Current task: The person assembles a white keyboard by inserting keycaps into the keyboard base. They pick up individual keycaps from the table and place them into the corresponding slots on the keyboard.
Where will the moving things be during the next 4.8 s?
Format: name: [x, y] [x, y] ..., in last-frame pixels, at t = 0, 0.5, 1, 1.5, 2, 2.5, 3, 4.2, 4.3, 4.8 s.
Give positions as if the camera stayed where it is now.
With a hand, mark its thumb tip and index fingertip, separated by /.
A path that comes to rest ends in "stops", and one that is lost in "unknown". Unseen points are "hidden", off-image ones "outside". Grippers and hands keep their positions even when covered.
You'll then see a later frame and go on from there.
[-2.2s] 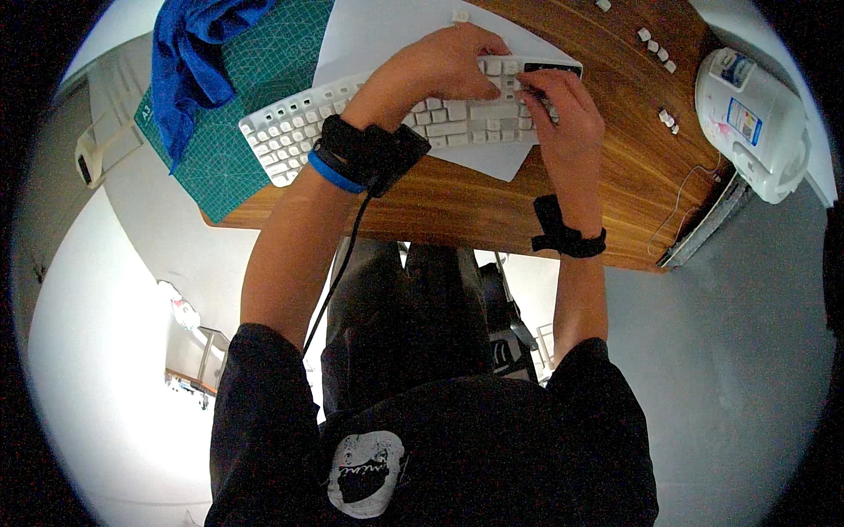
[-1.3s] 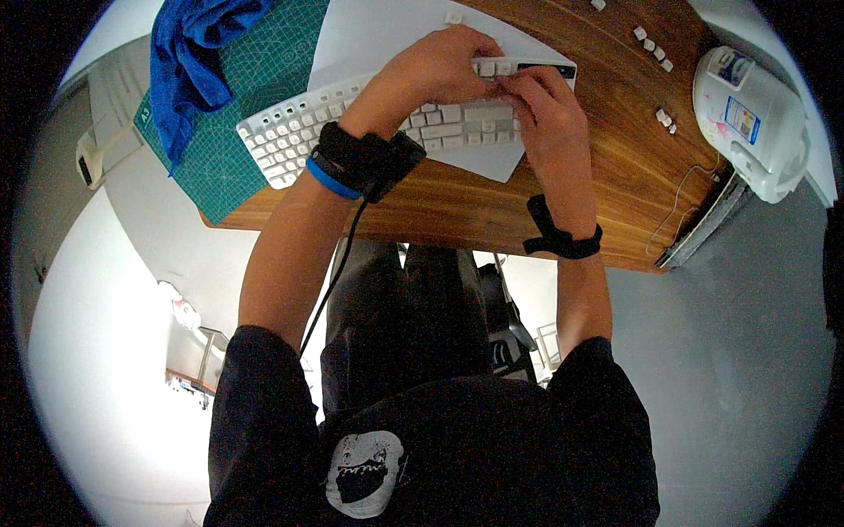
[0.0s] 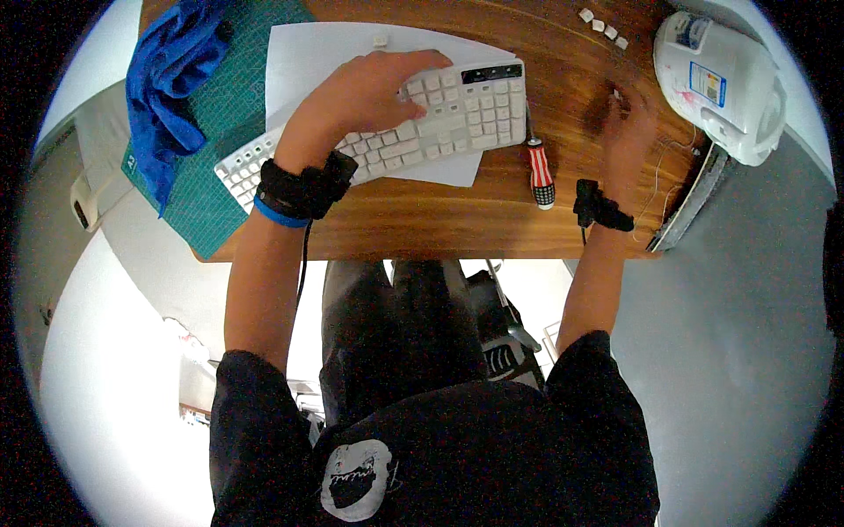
white keycap: [616, 94] [479, 97] [425, 108] [416, 109] [418, 110] [415, 107] [413, 113] [413, 105] [412, 106] hidden
right hand: [610, 95]/[619, 81] [485, 104]/[481, 87] [436, 119]/[443, 103] [434, 117]/[438, 105] [426, 115]/[437, 104] [432, 111]/[435, 101] [424, 124]/[434, 108] [430, 110]/[432, 107] [431, 109]/[432, 107] [622, 106]/[628, 94]

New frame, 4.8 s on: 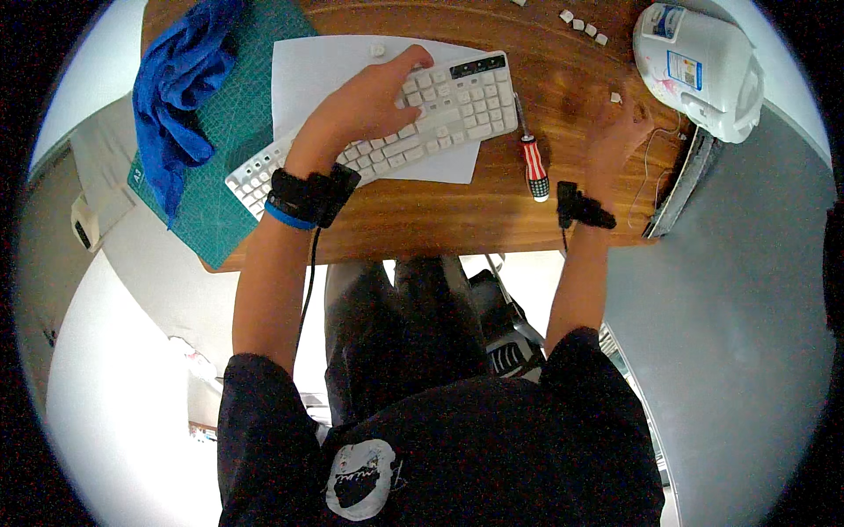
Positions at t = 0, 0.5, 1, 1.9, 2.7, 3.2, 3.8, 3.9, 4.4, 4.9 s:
white keycap: [615, 97] [575, 88] [443, 104] [430, 105] [434, 102] [499, 91] [533, 80] stops
white keycap: [580, 98] [580, 98] [580, 98] [580, 98] [580, 98] [580, 98] [580, 98] [580, 98] [540, 95] [515, 113]
left hand: [415, 112]/[428, 68] [411, 114]/[424, 67] [421, 111]/[425, 59] [416, 106]/[423, 60] [332, 91]/[345, 58] [324, 134]/[325, 104] [322, 125]/[331, 92] [324, 123]/[333, 89] [347, 122]/[351, 77] [349, 122]/[359, 75]
right hand: [605, 97]/[610, 85] [572, 91]/[578, 81] [443, 113]/[447, 95] [434, 114]/[437, 98] [434, 111]/[439, 91] [490, 97]/[503, 84] [561, 100]/[581, 89] [582, 99]/[602, 87] [537, 89]/[534, 73] [492, 107]/[506, 87]

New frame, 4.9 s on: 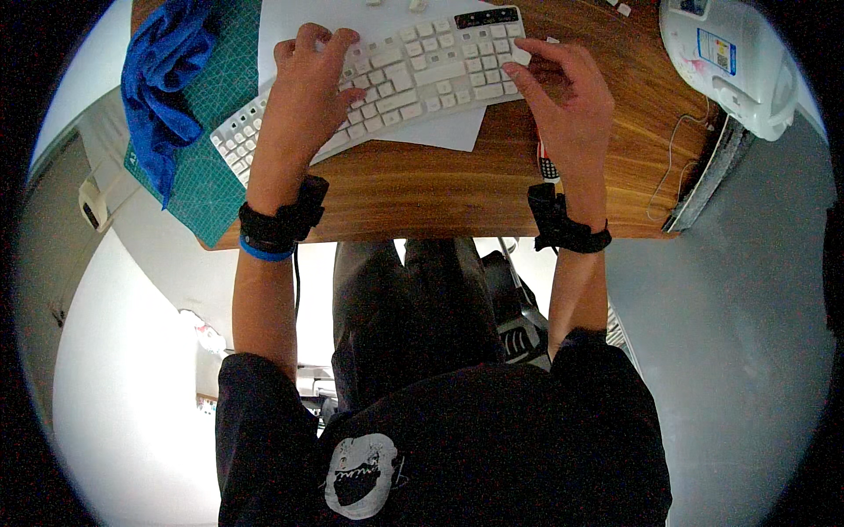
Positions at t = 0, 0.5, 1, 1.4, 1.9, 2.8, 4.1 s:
white keycap: [521, 55] [471, 62] [498, 45] [486, 39] [485, 35] hidden hidden
left hand: [350, 89]/[358, 37] [357, 86]/[360, 36] [425, 55]/[411, 9] [451, 46]/[443, 3] [463, 44]/[467, 3] [462, 52]/[465, 11] [419, 10]/outside
right hand: [505, 71]/[521, 50] [473, 76]/[475, 51] [492, 59]/[508, 37] [485, 50]/[500, 32] [492, 48]/[497, 31] [513, 43]/[516, 28] outside

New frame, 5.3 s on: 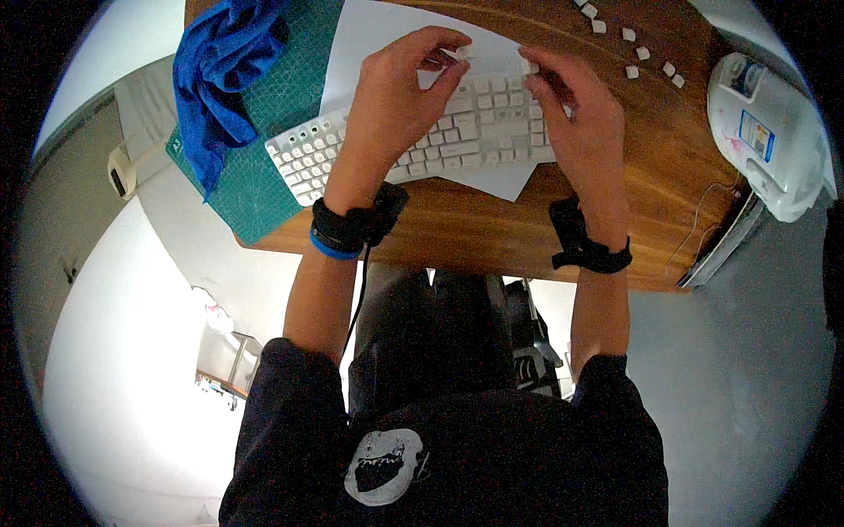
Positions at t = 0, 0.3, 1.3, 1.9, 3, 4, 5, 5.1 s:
white keycap: [464, 53] [443, 75] [487, 111] [499, 115] [404, 52] hidden [419, 54] [419, 54]
white keycap: [530, 67] [520, 110] [522, 114] [520, 112] [492, 49] [495, 11] stops
white keycap: [669, 69] [669, 69] [669, 69] [669, 69] [669, 69] [669, 69] [669, 69] [613, 19]
white keycap: [678, 80] [678, 80] [678, 80] [678, 80] [678, 80] [678, 80] [651, 56] [636, 49]
left hand: [466, 69]/[463, 43] [446, 84]/[442, 62] [485, 125]/[484, 99] [500, 129]/[487, 109] [408, 67]/[411, 42] [428, 16]/outside outside outside
right hand: [527, 82]/[526, 58] [518, 124]/[524, 102] [524, 124]/[536, 107] [522, 123]/[533, 106] [495, 64]/[493, 41] outside [650, 72]/[658, 52] [613, 60]/[615, 32]

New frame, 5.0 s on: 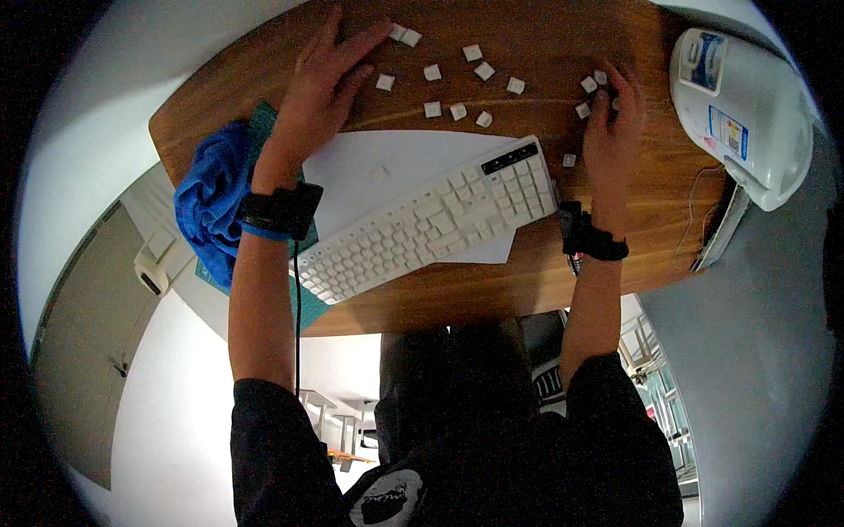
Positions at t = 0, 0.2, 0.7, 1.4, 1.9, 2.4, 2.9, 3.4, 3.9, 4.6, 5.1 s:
white keycap: [570, 161] [567, 157] [559, 146] [546, 130] [546, 130] [552, 119] stops
white keycap: [589, 84] [547, 67] [496, 85] stops
white keycap: [600, 78] [581, 80] [513, 92] stops
white keycap: [583, 111] [583, 111] [583, 111] [583, 111] [583, 111] [583, 111] [525, 150] [478, 196] stops
left hand: [370, 71]/[387, 25] [364, 70]/[385, 26] [362, 69]/[382, 25] [490, 124]/[495, 105] [481, 120]/[485, 108] [426, 169]/[425, 151] [448, 220]/[432, 172] [455, 206]/[439, 164] [454, 200]/[440, 165] [458, 200]/[442, 158] [457, 198]/[440, 156]
right hand: [604, 94]/[607, 68] [562, 102]/[555, 71] [568, 148]/[572, 124] [552, 134]/[554, 107] [551, 141]/[553, 122] [555, 118]/[560, 101] [525, 157]/[530, 138] [487, 202]/[490, 188] [488, 204]/[490, 194] [486, 199]/[493, 188] [486, 204]/[488, 184]

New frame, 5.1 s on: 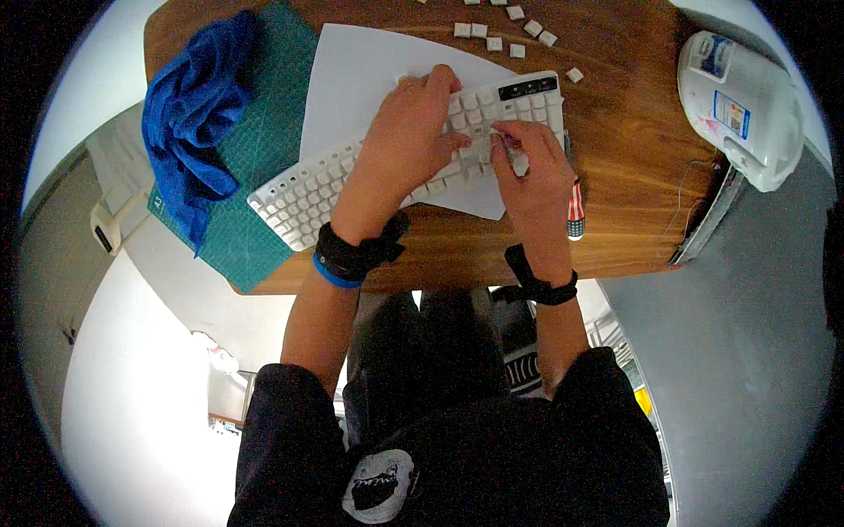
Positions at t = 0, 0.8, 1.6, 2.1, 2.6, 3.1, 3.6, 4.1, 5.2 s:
white keycap: [494, 130] [496, 130] [479, 132] [475, 131] hidden hidden hidden hidden hidden
left hand: [462, 139]/[453, 89] [462, 135]/[455, 89] [461, 132]/[453, 91] [463, 127]/[454, 88] [464, 128]/[453, 87] [462, 134]/[453, 86] [464, 132]/[453, 86] [463, 134]/[454, 87] [346, 124]/[336, 106]
right hand: [495, 145]/[501, 123] [496, 142]/[503, 117] [497, 139]/[489, 123] [489, 137]/[487, 129] [519, 85]/[525, 73] [507, 74]/[517, 60] [494, 137]/[498, 127] [501, 131]/[503, 122] [433, 75]/[441, 54]

